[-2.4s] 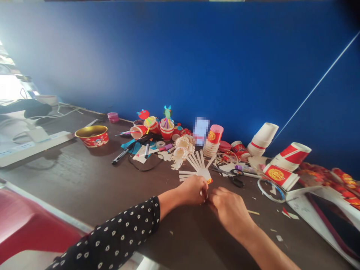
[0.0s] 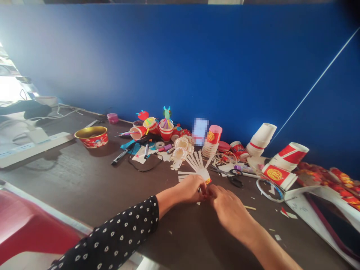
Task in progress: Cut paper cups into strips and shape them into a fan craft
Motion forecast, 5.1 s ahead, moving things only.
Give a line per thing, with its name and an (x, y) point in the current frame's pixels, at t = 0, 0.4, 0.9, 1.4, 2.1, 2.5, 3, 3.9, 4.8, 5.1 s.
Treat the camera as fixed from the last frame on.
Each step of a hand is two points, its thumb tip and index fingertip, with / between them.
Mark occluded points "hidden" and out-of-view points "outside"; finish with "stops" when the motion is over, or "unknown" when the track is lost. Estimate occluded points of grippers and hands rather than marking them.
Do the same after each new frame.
thin wooden stick: (247, 207) (248, 207) (248, 207) (247, 206) (244, 203) (245, 203) (244, 203) (244, 202) (240, 199) (240, 198)
left hand: (204, 198)/(205, 198) (204, 197)/(204, 200) (202, 197)/(204, 201) (197, 191)/(205, 191) (198, 187)/(205, 189) (203, 188)/(206, 190) (204, 195)/(205, 196) (201, 193)/(205, 192) (203, 189)/(205, 193) (202, 189)/(206, 195)
right hand: (212, 195)/(207, 198) (216, 201)/(209, 204) (217, 202)/(209, 205) (215, 199)/(208, 202) (213, 197)/(208, 200) (212, 195)/(209, 200) (215, 199)/(205, 198) (215, 199)/(206, 200) (213, 194)/(206, 195) (214, 199)/(206, 198)

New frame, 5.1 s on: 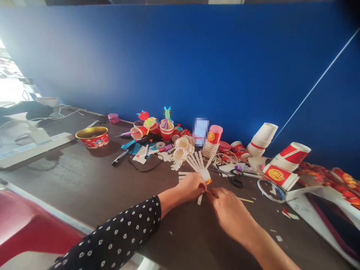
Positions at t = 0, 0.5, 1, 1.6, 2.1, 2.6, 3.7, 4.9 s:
left hand: (202, 190)/(206, 195) (202, 189)/(206, 193) (200, 186)/(205, 185) (206, 187)/(206, 191) (204, 187)/(205, 191) (203, 189)/(205, 188) (204, 183)/(206, 187) (205, 182)/(206, 187)
right hand: (215, 199)/(207, 198) (215, 198)/(207, 196) (214, 195)/(206, 192) (213, 193)/(205, 190) (216, 196)/(205, 193) (216, 196)/(205, 190) (215, 196)/(205, 190) (215, 193)/(205, 187)

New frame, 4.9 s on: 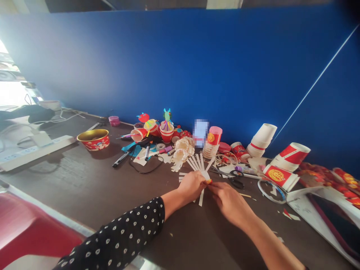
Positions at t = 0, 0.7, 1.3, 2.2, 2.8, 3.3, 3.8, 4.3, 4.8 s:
thin wooden stick: (241, 194) (247, 196) (228, 186) (243, 190) stops
right hand: (216, 194)/(206, 188) (216, 185)/(214, 191) (233, 185)/(229, 187) (211, 184)/(206, 187) (211, 184)/(205, 186) (211, 184)/(205, 187) (211, 184)/(205, 186) (224, 182)/(221, 183) (227, 183)/(225, 187)

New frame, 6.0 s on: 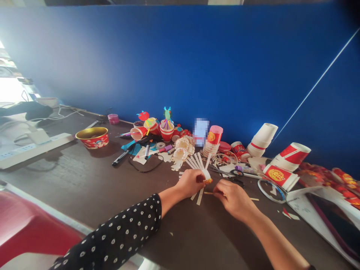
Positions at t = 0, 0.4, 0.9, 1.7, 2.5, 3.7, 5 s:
thin wooden stick: (231, 196) (231, 197) (232, 197) (230, 200) (255, 213) (254, 211) (252, 210)
left hand: (203, 184)/(204, 184) (199, 191)/(205, 186) (207, 206)/(208, 192) (209, 199)/(207, 200) (207, 199)/(206, 201) (204, 199)/(207, 200) (204, 200)/(207, 200)
right hand: (217, 192)/(216, 197) (215, 193)/(214, 198) (217, 192)/(215, 197) (213, 200)/(211, 203) (214, 200)/(210, 203) (214, 200)/(214, 207) (214, 197)/(210, 201)

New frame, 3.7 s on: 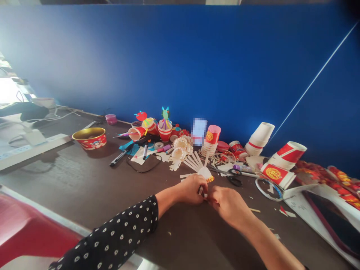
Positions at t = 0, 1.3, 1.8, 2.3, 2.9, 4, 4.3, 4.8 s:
thin wooden stick: (252, 209) (250, 208) (249, 208) (251, 210) (250, 208) (245, 204) (244, 203) (243, 201)
left hand: (203, 198)/(206, 199) (202, 199)/(205, 199) (205, 198)/(205, 200) (204, 197)/(205, 200) (205, 197)/(205, 200) (200, 190)/(207, 194) (198, 187)/(207, 190) (206, 195)/(207, 195)
right hand: (212, 199)/(212, 206) (212, 196)/(208, 200) (212, 196)/(209, 200) (213, 200)/(213, 207) (214, 198)/(212, 204) (212, 195)/(207, 196) stops

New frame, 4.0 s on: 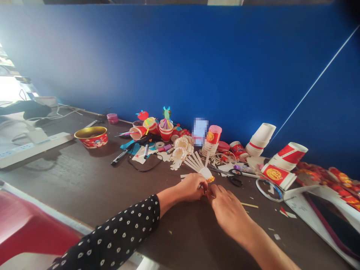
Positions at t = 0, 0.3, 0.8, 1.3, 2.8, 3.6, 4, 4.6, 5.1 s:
left hand: (200, 190)/(207, 194) (199, 187)/(208, 190) (206, 195)/(207, 195) (203, 202)/(209, 192) (198, 192)/(199, 193) unknown

